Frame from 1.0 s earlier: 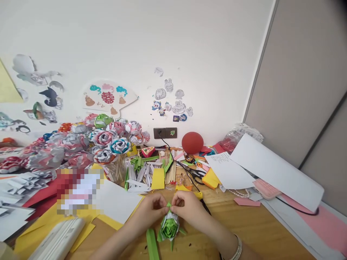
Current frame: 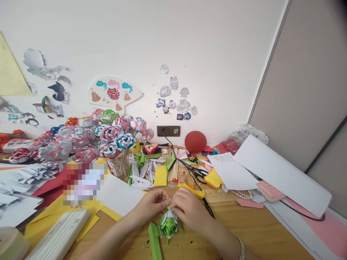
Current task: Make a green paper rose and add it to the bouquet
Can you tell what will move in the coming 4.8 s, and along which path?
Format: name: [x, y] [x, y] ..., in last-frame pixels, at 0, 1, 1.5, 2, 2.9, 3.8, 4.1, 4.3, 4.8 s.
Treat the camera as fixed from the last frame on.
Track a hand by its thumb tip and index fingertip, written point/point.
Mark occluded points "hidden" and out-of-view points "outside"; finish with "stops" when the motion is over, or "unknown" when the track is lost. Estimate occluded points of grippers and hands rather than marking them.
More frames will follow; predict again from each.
green and white paper rose: [168, 223] [170, 196] [171, 198] [171, 201] [175, 197] [172, 195] [169, 198] stops
left hand: [175, 201]/[168, 203] [165, 199]/[173, 186] [163, 202]/[176, 186] [161, 204]/[173, 188] [172, 190]/[178, 192] [175, 208]/[173, 183] [172, 202]/[176, 186] stops
right hand: [172, 206]/[173, 214] [178, 188]/[177, 188] [180, 192]/[177, 195] [181, 200]/[172, 198] [179, 190]/[181, 191] [181, 186]/[179, 186] [177, 190]/[173, 188] [178, 190]/[174, 190] [181, 192]/[174, 190]

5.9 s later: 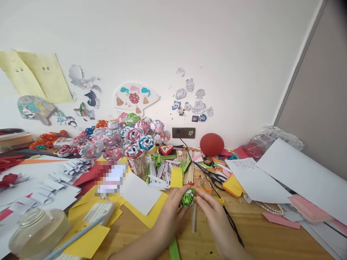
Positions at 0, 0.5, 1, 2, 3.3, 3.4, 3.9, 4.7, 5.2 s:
green and white paper rose: [188, 197] [190, 198] [196, 193] [193, 198] [193, 202] [193, 202] [194, 201] [200, 196] [199, 200]
light blue pen: [76, 237] [76, 237] outside [134, 220] stops
small yellow paper note: [87, 242] [87, 242] [82, 245] [123, 217] stops
left hand: [188, 204]/[192, 187] [194, 212]/[192, 185] [100, 245]/[103, 221] [183, 222]/[178, 196] [198, 210]/[195, 192] [198, 210]/[195, 191] [200, 210]/[195, 193] [174, 217]/[172, 197] [179, 217]/[169, 189]
right hand: [196, 197]/[192, 188] [194, 197]/[194, 189] [203, 188]/[202, 185] [198, 194]/[199, 189] [197, 199]/[194, 197] [196, 199]/[194, 198] [197, 197]/[195, 195] [204, 190]/[205, 188] [202, 193]/[203, 190]

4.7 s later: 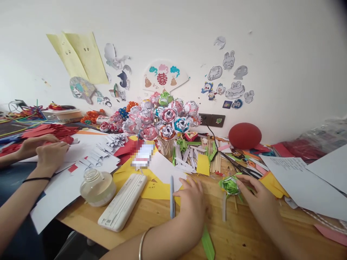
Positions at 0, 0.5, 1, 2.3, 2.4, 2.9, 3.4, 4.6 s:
green and white paper rose: [230, 186] [229, 189] [229, 189] [229, 197] [228, 196] [229, 197] [230, 198] [234, 191]
small yellow paper note: [156, 188] [156, 188] [166, 186] [170, 192] stops
left hand: [199, 198]/[197, 181] [204, 200]/[194, 172] [213, 209]/[201, 174] [226, 208]/[220, 183] [222, 204]/[220, 183] [221, 201]/[222, 183] [223, 202]/[222, 183] [233, 212]/[224, 183]
right hand: [237, 181]/[236, 179] [235, 183]/[233, 180] [235, 183]/[234, 180] [229, 189]/[230, 190] [229, 190]/[229, 192] [228, 190]/[229, 194] [229, 190]/[229, 193] [240, 181]/[239, 183]

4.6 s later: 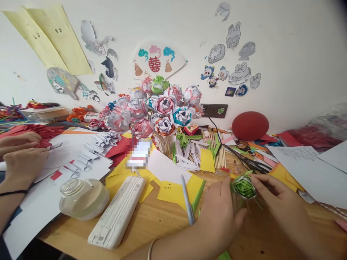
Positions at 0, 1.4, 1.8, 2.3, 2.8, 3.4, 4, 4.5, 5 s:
green and white paper rose: [244, 188] hidden [227, 180] stops
light blue pen: [187, 199] [239, 185] [202, 183] [199, 187] [199, 187] [198, 186] [199, 184] stops
small yellow paper note: [171, 194] [188, 187] [181, 198] stops
left hand: [246, 214]/[233, 180] [178, 181]/[179, 182] [177, 191]/[180, 191] [177, 192]/[180, 190] stops
right hand: [253, 178]/[250, 179] [209, 170]/[206, 178] [182, 191]/[189, 191] [183, 194]/[192, 195] [184, 193]/[191, 195] [186, 191]/[191, 194] [186, 191]/[192, 193] stops

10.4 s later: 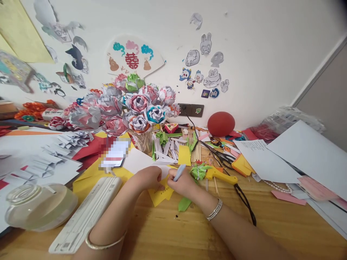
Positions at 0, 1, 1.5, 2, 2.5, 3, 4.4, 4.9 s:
green and white paper rose: [198, 173] [198, 173] [198, 173] [198, 173] [198, 163] [206, 173] [208, 161] [208, 162]
light blue pen: [178, 173] [172, 191] [161, 194] [176, 189] stops
small yellow paper note: [160, 194] [128, 171] [107, 165] [80, 157] [80, 157] [80, 157] hidden hidden
left hand: [163, 189]/[158, 184] [133, 159]/[135, 162] unknown
right hand: [170, 182]/[174, 183] [166, 172]/[162, 171] [169, 173]/[164, 174] [202, 153]/[192, 153] [221, 160]/[214, 157] [217, 161]/[212, 160] [224, 160]/[217, 158] [214, 168]/[215, 156]

